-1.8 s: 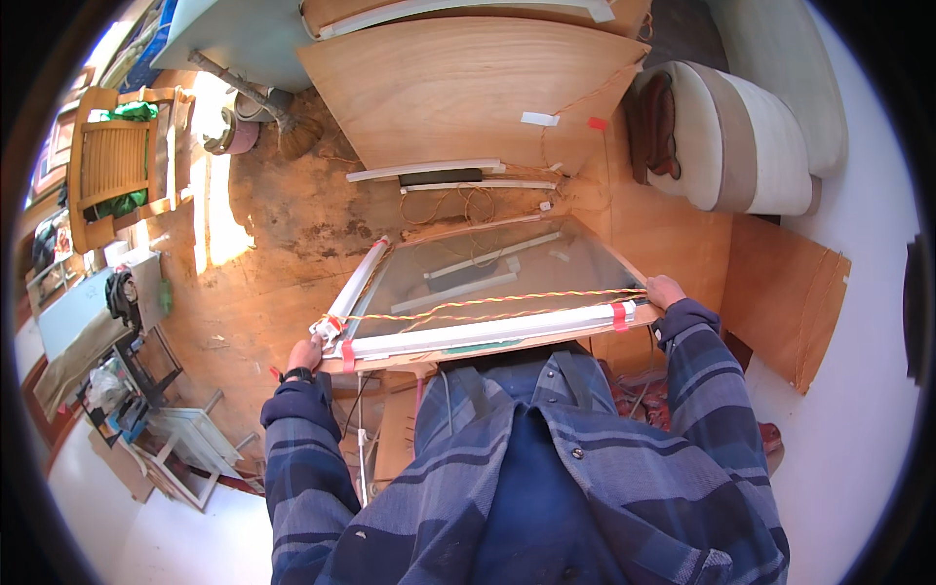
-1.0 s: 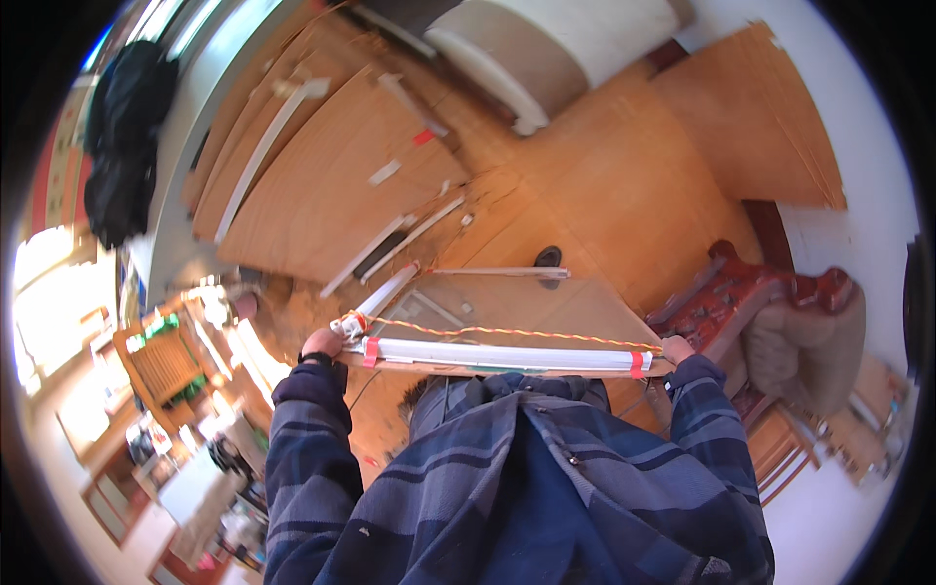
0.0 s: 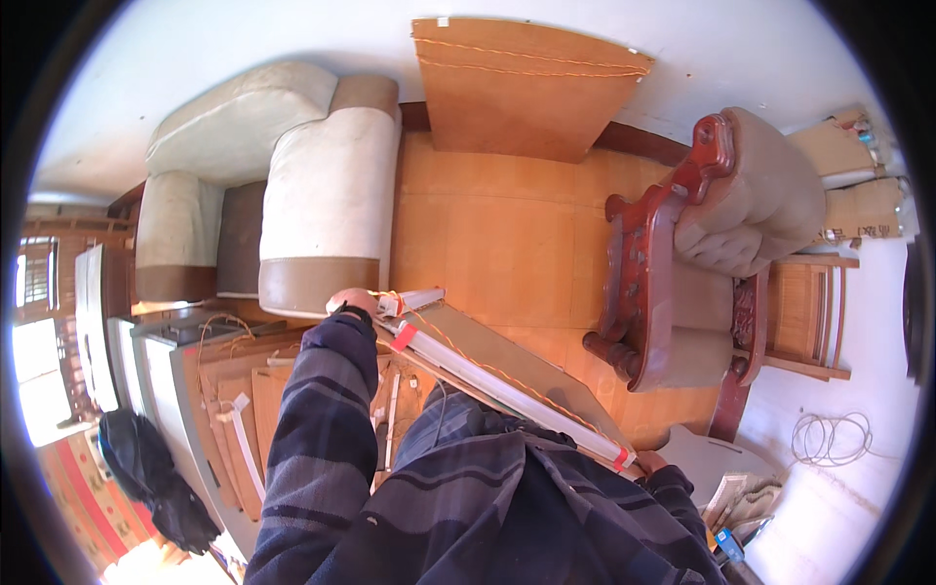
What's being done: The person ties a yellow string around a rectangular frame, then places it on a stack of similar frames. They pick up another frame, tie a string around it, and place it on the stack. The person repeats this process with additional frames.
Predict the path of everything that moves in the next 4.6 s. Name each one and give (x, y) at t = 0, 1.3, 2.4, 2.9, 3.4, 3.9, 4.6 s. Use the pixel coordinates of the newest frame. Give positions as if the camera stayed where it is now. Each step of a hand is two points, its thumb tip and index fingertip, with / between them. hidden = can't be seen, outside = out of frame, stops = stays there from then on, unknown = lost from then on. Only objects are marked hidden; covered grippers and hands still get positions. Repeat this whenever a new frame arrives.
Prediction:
wood-backed mirror panel with white trim: (490, 373) (511, 199) (517, 193) (526, 163) (523, 152) (520, 164) (521, 139)
left hand: (367, 300)/(361, 305) (373, 148)/(354, 160) (375, 187)/(369, 194) (386, 137)/(367, 160) (376, 136)/(380, 143) (371, 158)/(374, 165) (390, 121)/(394, 128)
right hand: (635, 459)/(634, 462) (650, 278)/(651, 285) (650, 219)/(651, 225) (649, 180)/(651, 186) (652, 171)/(658, 176) (647, 175)/(651, 177) (652, 145)/(649, 150)

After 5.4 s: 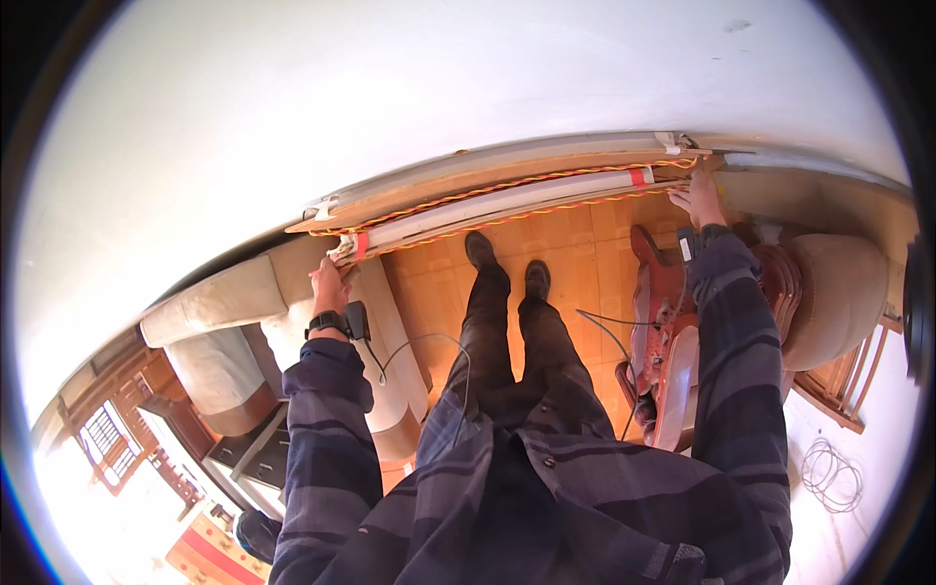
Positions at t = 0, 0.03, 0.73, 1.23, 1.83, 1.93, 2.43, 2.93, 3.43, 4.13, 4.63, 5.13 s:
wood-backed mirror panel with white trim: (509, 205) (508, 205) (482, 224) stops
wood-backed mirror panel with white trim: (401, 488) (401, 488) (401, 488) (401, 488) (401, 488) (401, 488) (401, 488) (401, 488) (404, 493) (405, 500) (412, 509) (430, 521)
left hand: (330, 255)/(340, 256) (329, 252)/(340, 251) (386, 384)/(395, 376) (506, 472)/(516, 470) (556, 519)/(563, 513) (576, 518)/(583, 513) (607, 502)/(611, 496) (612, 520)/(620, 511) (610, 521)/(614, 514) (607, 522)/(610, 516) (598, 516)/(605, 508) (578, 522)/(583, 515)
right hand: (694, 170)/(686, 173) (694, 172)/(686, 177) (632, 290)/(633, 297) (630, 268)/(634, 273) (523, 388)/(530, 379) (509, 397)/(517, 387) (423, 459)/(415, 444) (370, 480)/(354, 478) (355, 477)/(350, 474) (354, 485)/(355, 482) (369, 497)/(370, 494) (405, 513)/(405, 511)

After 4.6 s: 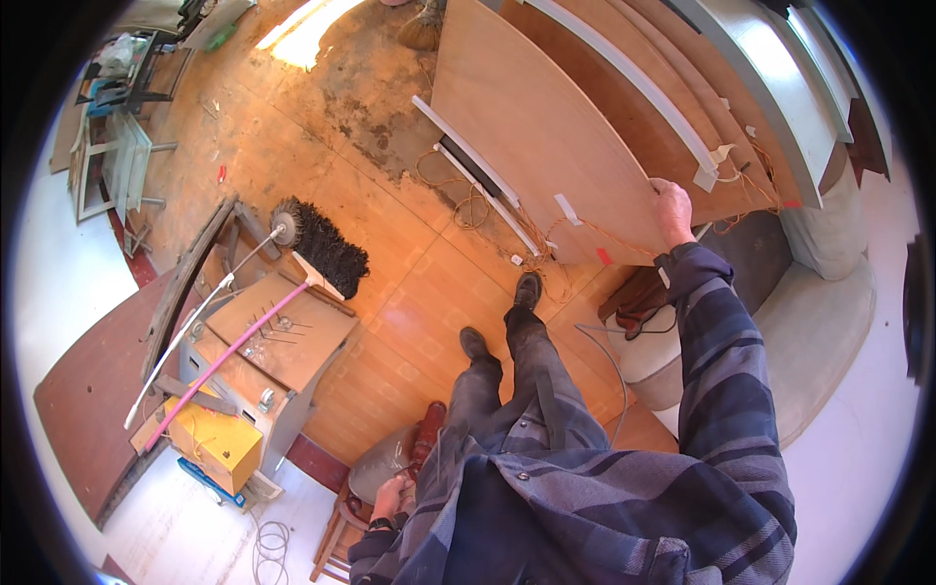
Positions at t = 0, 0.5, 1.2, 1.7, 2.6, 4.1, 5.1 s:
wood-backed mirror panel with white trim: (534, 139) (492, 158) (476, 207) (458, 216) (502, 211) (512, 191) (427, 189)
left hand: (405, 479)/(408, 480) (354, 406)/(359, 408) (381, 207)/(386, 224) (400, 201)/(402, 213) (443, 134)/(446, 144) (477, 131)/(478, 138) (334, 82)/(336, 98)
right hand: (654, 190)/(647, 182) (595, 243)/(593, 239) (519, 311)/(517, 298) (497, 324)/(503, 318) (603, 349)/(589, 339) (608, 314)/(615, 307) (470, 324)/(475, 317)

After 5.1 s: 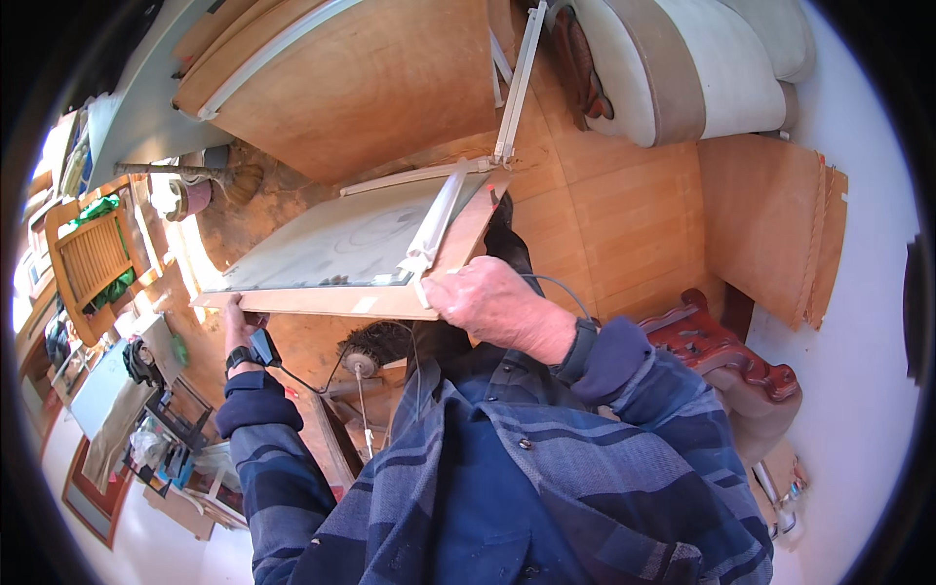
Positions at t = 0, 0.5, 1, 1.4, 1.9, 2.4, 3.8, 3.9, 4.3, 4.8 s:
wood-backed mirror panel with white trim: (366, 241) (296, 281) (299, 264) (288, 262) (295, 253) (272, 265) (236, 302) (233, 310) (232, 305) (230, 294)
left hand: (238, 289)/(252, 291) (205, 333)/(222, 322) (213, 355)/(210, 325) (175, 372)/(192, 359) (166, 417)/(181, 396) (159, 432)/(169, 403) (200, 383)/(187, 336) (202, 379)/(189, 332) (166, 359)/(162, 314) (143, 369)/(145, 336)
right hand: (446, 298)/(441, 290) (312, 343)/(311, 340) (227, 344)/(230, 338) (245, 326)/(243, 303) (498, 156)/(496, 180) (485, 148)/(484, 150) (314, 252)/(341, 263) (310, 266)/(326, 272) (258, 270)/(254, 266) (295, 286)/(308, 274)

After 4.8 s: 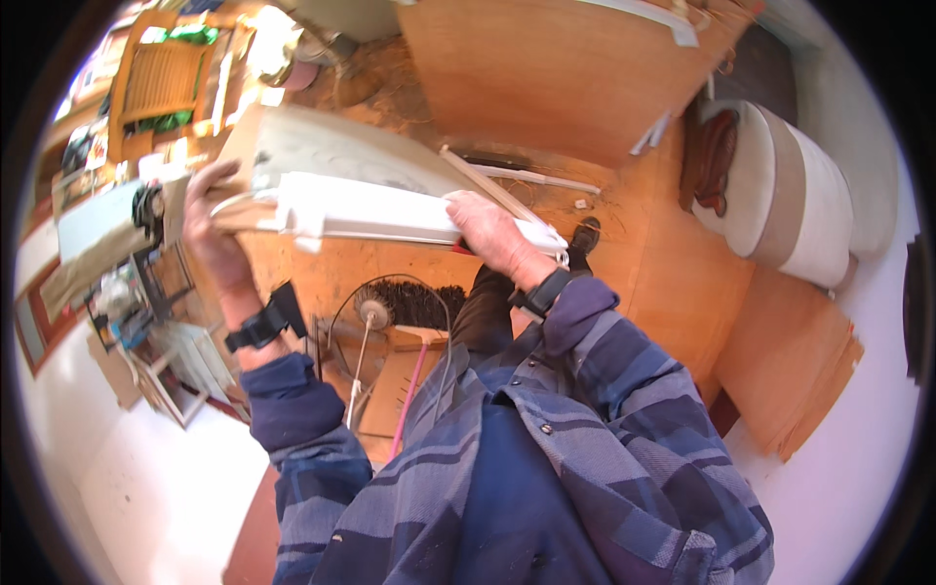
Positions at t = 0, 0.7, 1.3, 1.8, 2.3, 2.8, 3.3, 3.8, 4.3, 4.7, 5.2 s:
wood-backed mirror panel with white trim: (373, 178) (417, 169) (416, 151) (396, 131) (389, 121) (428, 104) (434, 107) (411, 120) (405, 127) (393, 123) (399, 121)
yellow and red twisted string: hidden hidden (509, 177) (509, 177) (509, 177) (509, 177) (469, 235) (595, 223) (697, 270) (783, 285) hidden
left hand: (206, 203)/(227, 166) (231, 206)/(195, 156) (304, 210)/(311, 175) (281, 196)/(279, 160) (272, 171)/(270, 140) (308, 155)/(306, 120) (327, 137)/(327, 106) (342, 112)/(351, 98) (341, 109)/(351, 100) (349, 99)/(354, 92) (382, 97)/(385, 95)
right hand: (443, 212)/(450, 208) (415, 184)/(416, 167) (398, 160)/(387, 146) (574, 207)/(592, 183) (531, 219)/(533, 218) (511, 166)/(516, 138) (501, 252)/(507, 252) (660, 283)/(660, 289) (785, 369)/(787, 372) (870, 427)/(877, 440) unknown

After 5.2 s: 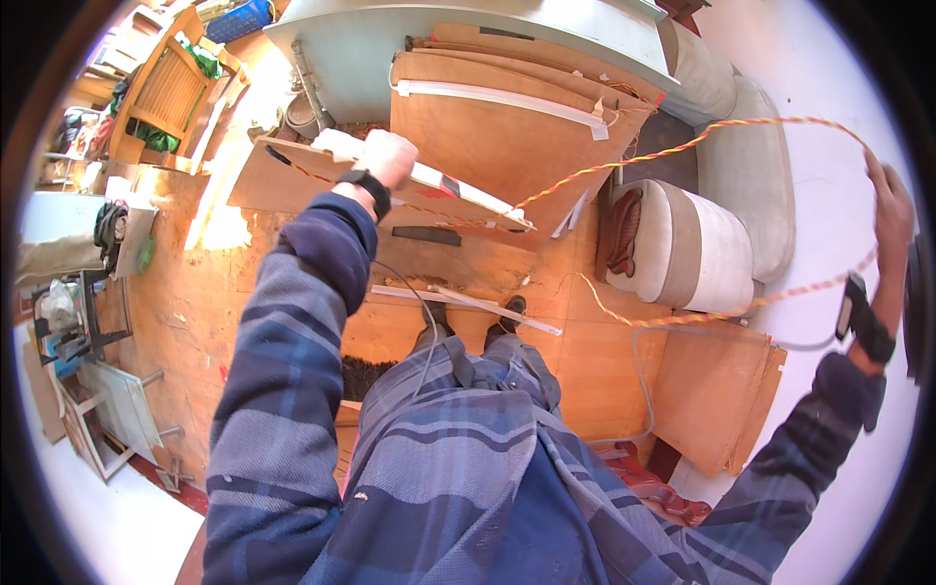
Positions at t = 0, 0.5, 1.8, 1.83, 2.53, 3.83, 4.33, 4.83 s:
wood-backed mirror panel with white trim: (402, 190) (421, 228) (456, 224) (450, 224) (324, 277) (338, 333) (339, 324) (345, 357)
yellow and red twisted string: (731, 126) (543, 158) (506, 255) (505, 255) (383, 228) (222, 420) (186, 374) (344, 317)
left hand: (395, 168)/(395, 168) (462, 229)/(459, 225) (454, 261)/(434, 249) (449, 262)/(429, 251) (332, 296)/(314, 287) (364, 382)/(331, 354) (376, 393)/(345, 368) (389, 394)/(349, 374)
right hand: (871, 172)/(866, 156) (595, 98)/(572, 90) (476, 266)/(468, 245) (469, 269)/(460, 247) (326, 315)/(319, 307) (309, 520)/(274, 513) (254, 516)/(217, 502) (307, 313)/(313, 312)

